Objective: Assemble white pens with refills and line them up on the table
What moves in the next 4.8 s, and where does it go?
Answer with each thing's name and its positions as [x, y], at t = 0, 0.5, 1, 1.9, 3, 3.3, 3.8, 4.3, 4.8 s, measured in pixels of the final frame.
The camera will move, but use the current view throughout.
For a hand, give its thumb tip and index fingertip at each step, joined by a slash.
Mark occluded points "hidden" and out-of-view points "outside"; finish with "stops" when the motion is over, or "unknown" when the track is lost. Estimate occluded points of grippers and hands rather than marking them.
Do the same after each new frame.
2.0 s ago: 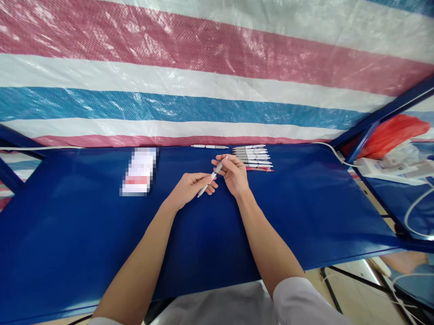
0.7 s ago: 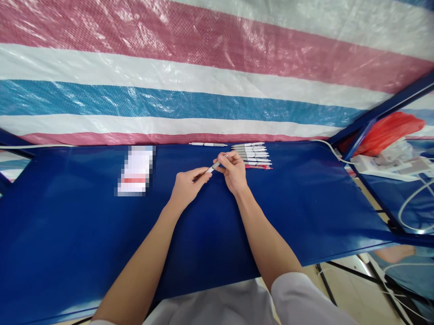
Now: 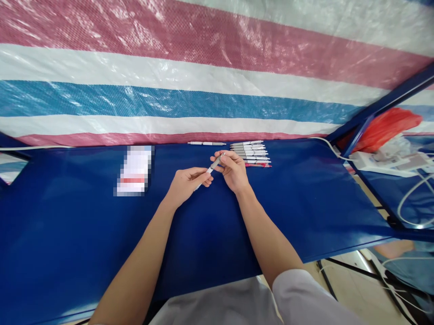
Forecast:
white pen with gray grip: [208, 172] [208, 171] [210, 174] [210, 174] [210, 173] [210, 171] [211, 168] [194, 151] [196, 157]
left hand: [210, 174]/[212, 172] [209, 173]/[211, 170] [212, 175]/[215, 177] [212, 175]/[215, 180] [212, 174]/[214, 180] [211, 174]/[213, 174] [211, 171]/[213, 168] [200, 150]/[197, 151] [196, 152]/[196, 154]

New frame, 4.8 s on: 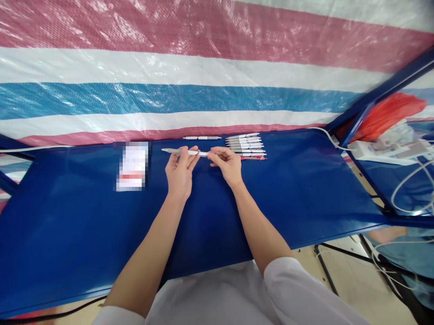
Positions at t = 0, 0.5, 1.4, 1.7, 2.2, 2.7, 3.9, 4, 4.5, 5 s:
white pen with gray grip: [189, 153] [187, 156] [222, 158] [219, 155] stops
left hand: [187, 148]/[188, 150] [176, 152]/[182, 154] [196, 168]/[197, 157] [197, 168]/[197, 154] [201, 171]/[200, 155] [201, 172]/[200, 156] unknown
right hand: [209, 155]/[211, 150] [206, 158]/[207, 148] [245, 142]/[236, 145] [246, 145]/[235, 151] [243, 144]/[235, 152] stops

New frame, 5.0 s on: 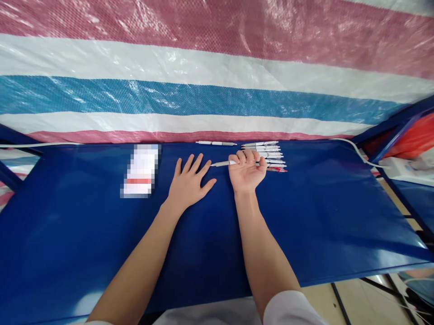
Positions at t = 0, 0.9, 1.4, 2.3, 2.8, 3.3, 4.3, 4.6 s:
white pen with gray grip: [235, 162] [235, 162] [234, 163] [236, 171] [225, 168] [231, 176] [264, 171] [264, 171]
right hand: [262, 154]/[257, 163] [264, 155]/[256, 163] [269, 154]/[257, 162] [271, 159]/[255, 170] [226, 181]/[214, 172] [230, 178]/[221, 175] [262, 174]/[255, 171] [262, 172]/[254, 170]

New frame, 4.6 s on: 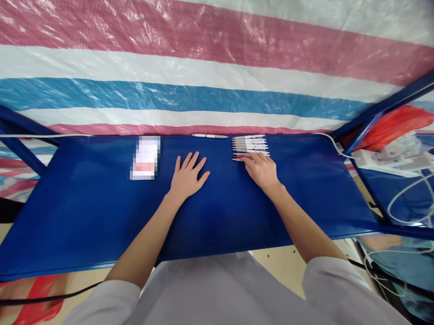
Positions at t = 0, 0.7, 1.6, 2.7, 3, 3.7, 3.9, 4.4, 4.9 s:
white pen with gray grip: [210, 136] [210, 136] [211, 135] [207, 143] [209, 149] [214, 159] [215, 156] [212, 161] [211, 166]
left hand: [208, 172]/[207, 159] [206, 172]/[205, 159] [213, 144]/[217, 138] [209, 144]/[211, 141] [210, 149]/[213, 146] [216, 161]/[216, 158] [215, 164]/[216, 158] [212, 165]/[214, 167] [212, 168]/[215, 170]
right hand: [247, 161]/[241, 160] [225, 168]/[220, 160] [213, 170]/[211, 160] [215, 170]/[212, 159] [217, 169]/[212, 160] [222, 149]/[223, 146] [223, 146]/[224, 144] [219, 147]/[220, 146] [218, 150]/[220, 149]

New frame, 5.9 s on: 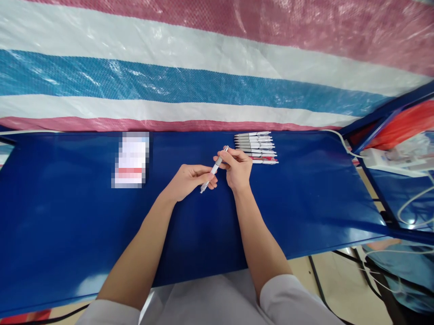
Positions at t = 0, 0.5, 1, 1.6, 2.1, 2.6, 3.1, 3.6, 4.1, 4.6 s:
left hand: [215, 175]/[217, 177] [215, 171]/[216, 169] [215, 171]/[216, 170] [216, 175]/[219, 180] [217, 171]/[216, 168] [217, 175]/[221, 177] [219, 173]/[217, 166] [217, 174]/[219, 181] [218, 172]/[222, 174] [217, 171]/[221, 174]

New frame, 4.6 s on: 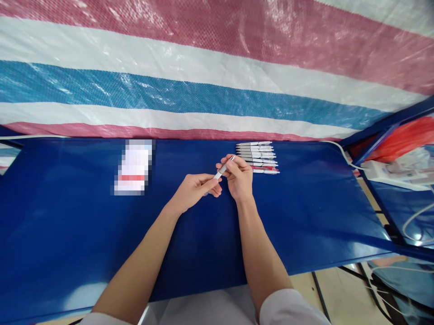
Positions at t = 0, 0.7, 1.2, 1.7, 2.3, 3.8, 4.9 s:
left hand: [219, 180]/[223, 183] [219, 182]/[219, 193] [221, 184]/[223, 191] [219, 181]/[221, 185] [218, 181]/[218, 178] [219, 181]/[218, 177] [220, 181]/[223, 183]

